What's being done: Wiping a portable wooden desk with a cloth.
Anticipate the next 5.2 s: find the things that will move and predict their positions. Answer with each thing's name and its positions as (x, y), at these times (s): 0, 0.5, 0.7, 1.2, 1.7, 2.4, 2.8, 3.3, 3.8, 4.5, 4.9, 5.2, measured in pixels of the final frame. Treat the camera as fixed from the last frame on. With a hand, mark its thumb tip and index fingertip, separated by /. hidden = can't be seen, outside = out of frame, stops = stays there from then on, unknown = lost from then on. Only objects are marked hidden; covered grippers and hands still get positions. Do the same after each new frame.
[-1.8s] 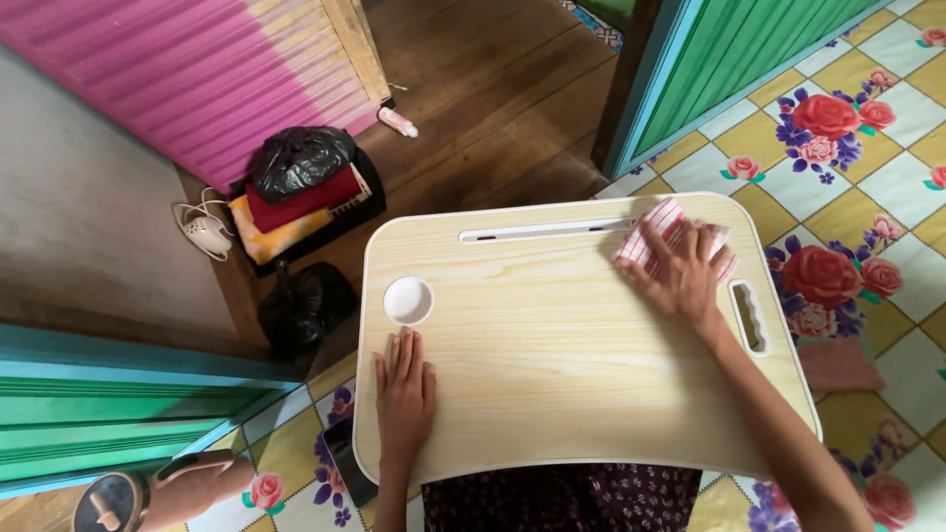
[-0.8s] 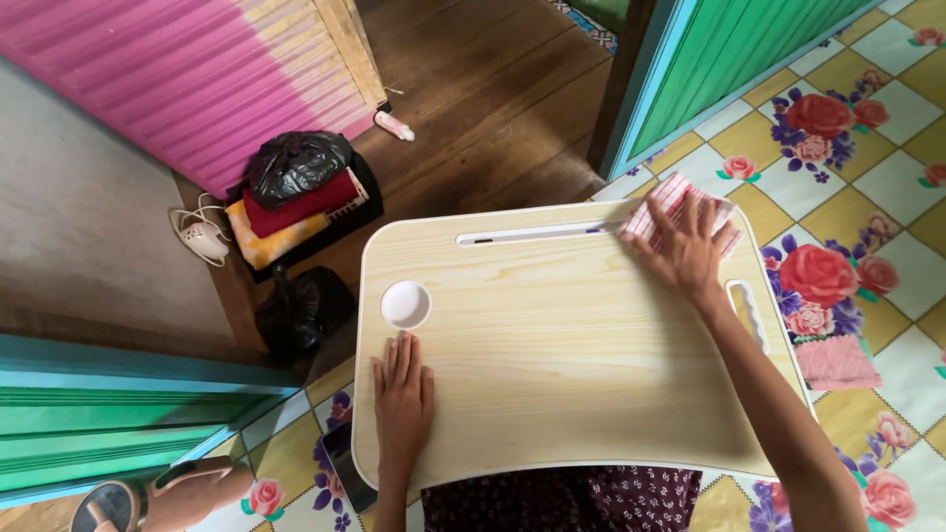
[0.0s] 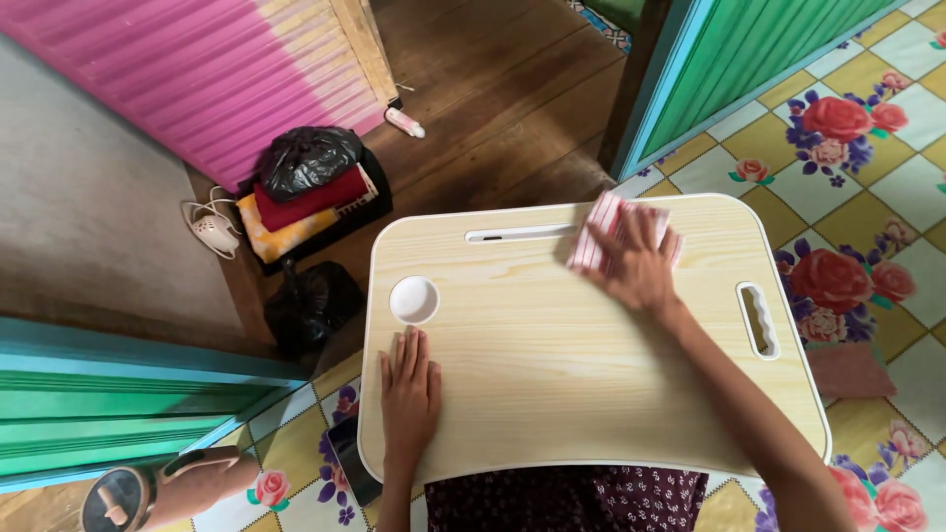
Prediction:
red and white checkered cloth: (624, 239) (609, 286) (602, 349) (706, 237) (617, 389) (713, 346) (695, 384) (700, 353) (634, 327) (555, 411) (607, 264) (591, 292)
right hand: (574, 272)/(584, 226) (567, 329)/(572, 275) (567, 388)/(563, 340) (659, 250)/(681, 213) (571, 433)/(579, 377) (667, 375)/(681, 333) (659, 406)/(679, 362) (657, 381)/(677, 340) (598, 359)/(610, 315) (530, 466)/(519, 410) (570, 297)/(576, 252) (562, 327)/(565, 285)

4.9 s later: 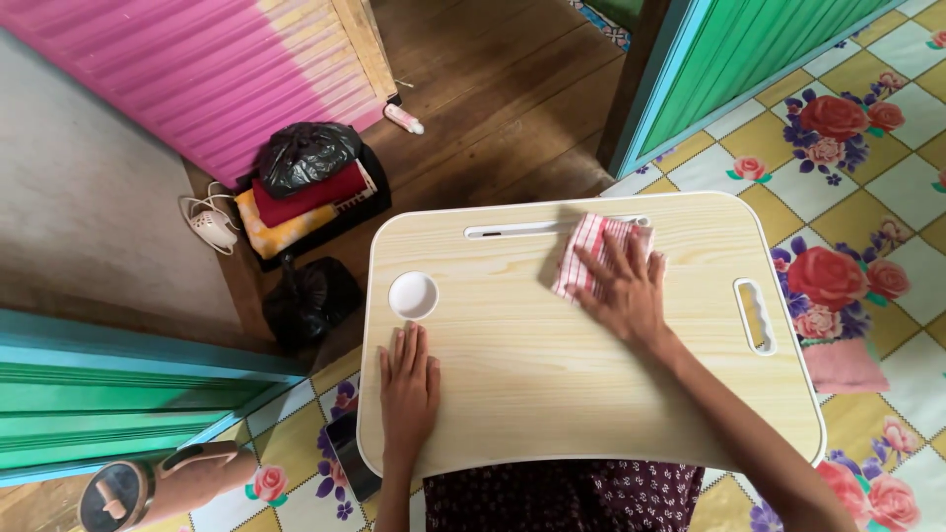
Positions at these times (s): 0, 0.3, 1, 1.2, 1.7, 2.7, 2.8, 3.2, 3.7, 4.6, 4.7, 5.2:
red and white checkered cloth: (606, 262) (590, 290) (541, 254) (539, 277) (497, 317) (463, 279) (452, 250) (460, 255) (512, 322) (506, 335) (507, 295) (503, 314)
right hand: (569, 294)/(576, 250) (561, 324)/(564, 282) (512, 287)/(512, 248) (513, 315)/(508, 273) (489, 375)/(471, 321) (447, 336)/(431, 288) (429, 302)/(418, 255) (444, 303)/(432, 265) (492, 357)/(483, 310) (483, 366)/(470, 329) (483, 321)/(474, 283) (479, 351)/(468, 310)

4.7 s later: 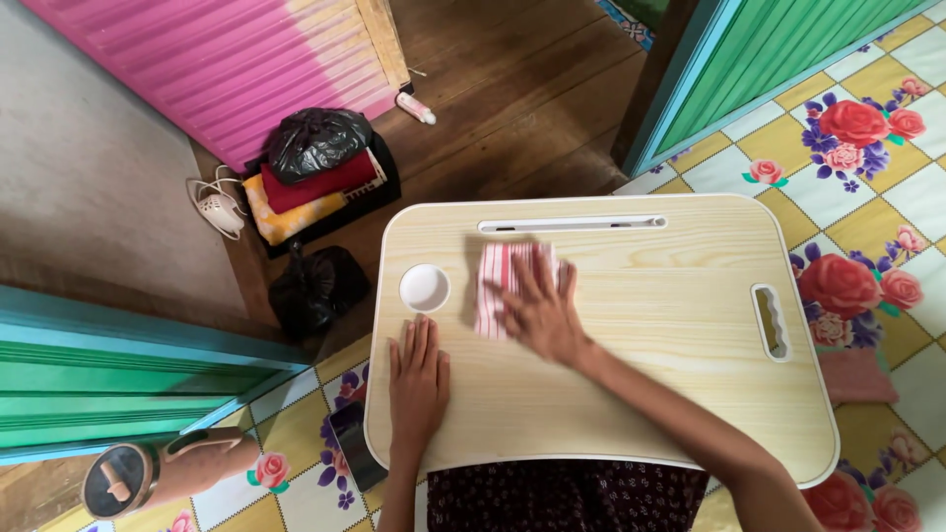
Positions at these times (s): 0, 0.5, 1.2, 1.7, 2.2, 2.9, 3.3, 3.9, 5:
red and white checkered cloth: (520, 291) (516, 311) (583, 251) (542, 391) (623, 243) (657, 281) (684, 263) (725, 244) (683, 213)
right hand: (495, 316)/(487, 278) (490, 347)/(480, 305) (552, 275)/(554, 237) (518, 460)/(504, 388) (579, 280)/(597, 228) (610, 316)/(632, 264) (637, 297)/(653, 251) (672, 265)/(699, 224) (633, 241)/(657, 197)

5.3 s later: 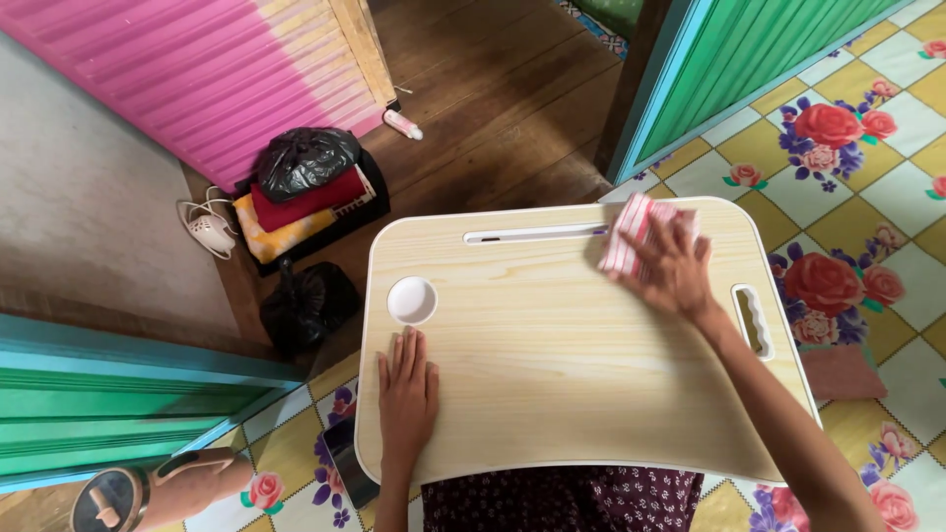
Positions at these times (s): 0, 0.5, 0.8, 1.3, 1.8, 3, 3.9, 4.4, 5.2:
red and white checkered cloth: (649, 241) (654, 298) (696, 234) (600, 399) (744, 328) (696, 369) (631, 307) (538, 343) (493, 422)
right hand: (614, 278)/(623, 231) (611, 337)/(627, 286) (648, 261)/(667, 222) (555, 447)/(564, 388) (682, 343)/(716, 304) (644, 392)/(673, 350) (587, 341)/(605, 296) (505, 395)/(504, 340) (491, 492)/(468, 442)

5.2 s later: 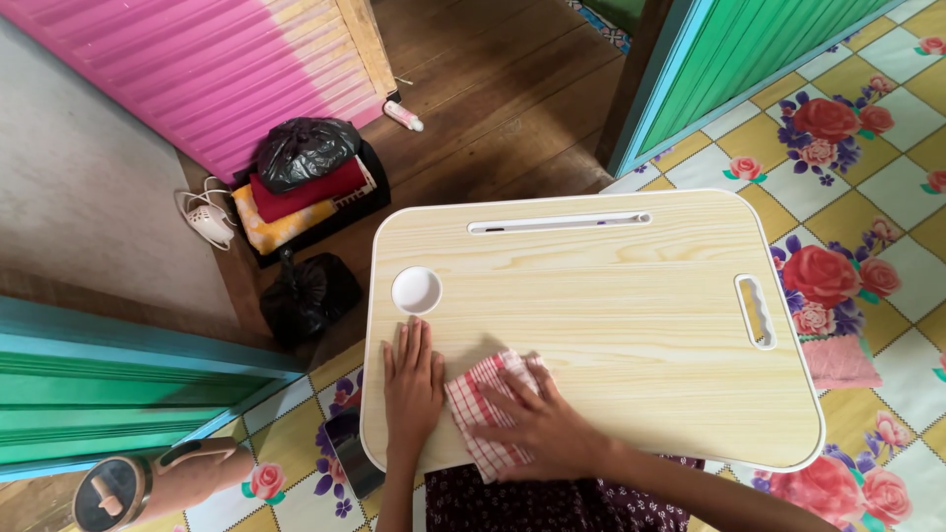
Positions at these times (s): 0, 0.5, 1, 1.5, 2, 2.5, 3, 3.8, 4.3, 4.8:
red and white checkered cloth: (498, 412) (500, 267) (490, 387) (490, 252) (513, 371) (563, 252) (544, 334) (549, 394) (649, 238) (590, 351)
right hand: (496, 482)/(473, 432) (468, 309)/(468, 265) (491, 455)/(464, 405) (460, 297)/(460, 252) (488, 431)/(476, 371) (526, 290)/(534, 245) (517, 385)/(511, 330) (527, 453)/(515, 391) (604, 269)/(625, 224) (556, 411)/(552, 342)

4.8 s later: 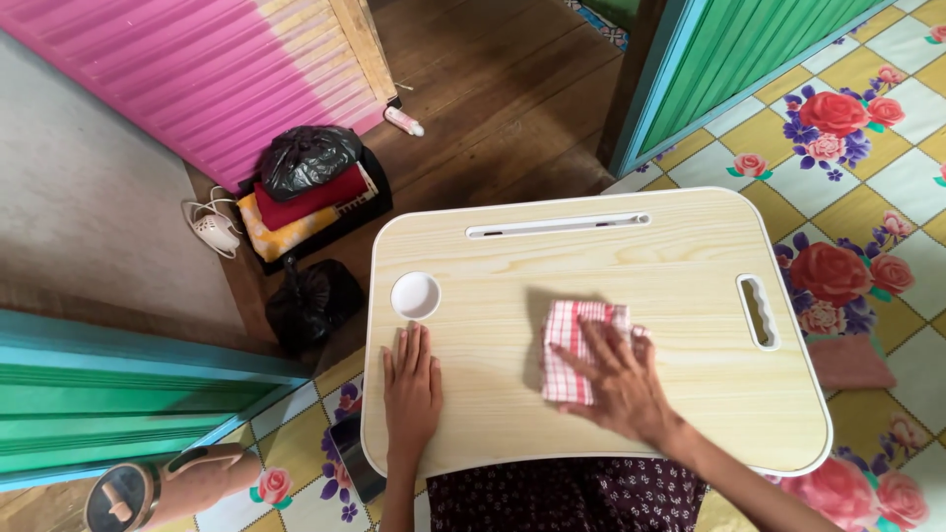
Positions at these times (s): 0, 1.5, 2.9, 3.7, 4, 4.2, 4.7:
red and white checkered cloth: (590, 353) (547, 211) (577, 354) (660, 281) (632, 334) (715, 263) (659, 326)
right hand: (556, 414)/(551, 345) (508, 245)/(518, 204) (549, 410)/(537, 355) (617, 316)/(626, 269) (597, 374)/(600, 329) (665, 290)/(681, 253) (616, 364)/(629, 318)

